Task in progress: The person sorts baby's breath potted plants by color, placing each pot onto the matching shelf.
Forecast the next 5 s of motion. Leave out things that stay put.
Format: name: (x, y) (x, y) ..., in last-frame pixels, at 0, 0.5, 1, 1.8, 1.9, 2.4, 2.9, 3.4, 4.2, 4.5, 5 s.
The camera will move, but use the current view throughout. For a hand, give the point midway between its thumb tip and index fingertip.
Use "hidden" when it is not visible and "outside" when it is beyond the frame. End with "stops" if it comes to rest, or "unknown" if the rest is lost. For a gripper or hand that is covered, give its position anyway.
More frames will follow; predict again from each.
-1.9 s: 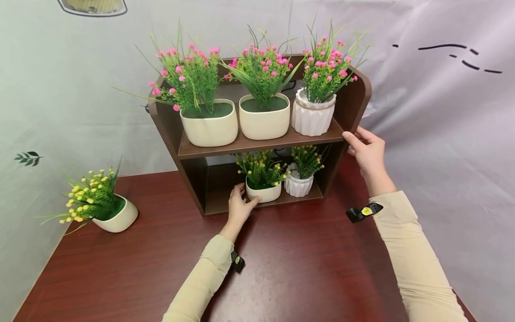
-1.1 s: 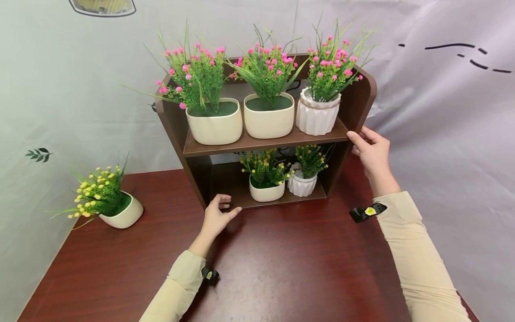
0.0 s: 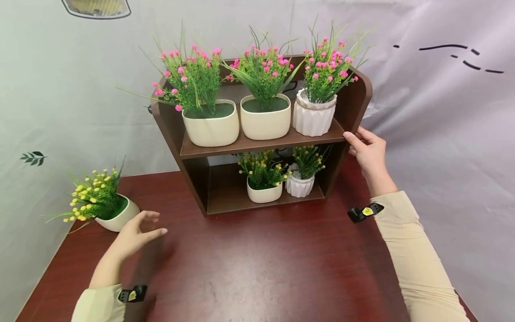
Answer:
yellow baby's breath in cream oval pot: (109, 206) (109, 206) (109, 206) (109, 206) (109, 206) (116, 206) (122, 206) (127, 207) (130, 211) (131, 213) (134, 214)
left hand: (156, 224) (116, 229) (90, 227) (99, 208) (98, 209) (105, 227) (106, 217) (111, 216) (118, 221) (121, 222) (124, 223)

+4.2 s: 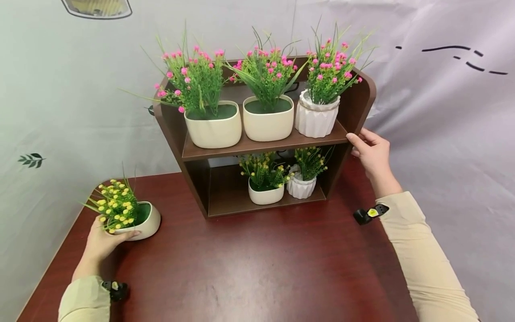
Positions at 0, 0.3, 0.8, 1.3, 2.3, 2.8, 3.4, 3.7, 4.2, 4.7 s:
yellow baby's breath in cream oval pot: (130, 214) (131, 215) (134, 217) (141, 217) (167, 220) (187, 221) (205, 218) (215, 215) (225, 208) (229, 202)
left hand: (118, 223) (121, 225) (124, 226) (128, 227) (153, 232) (173, 232) (194, 227) (204, 224) (215, 218) (219, 211)

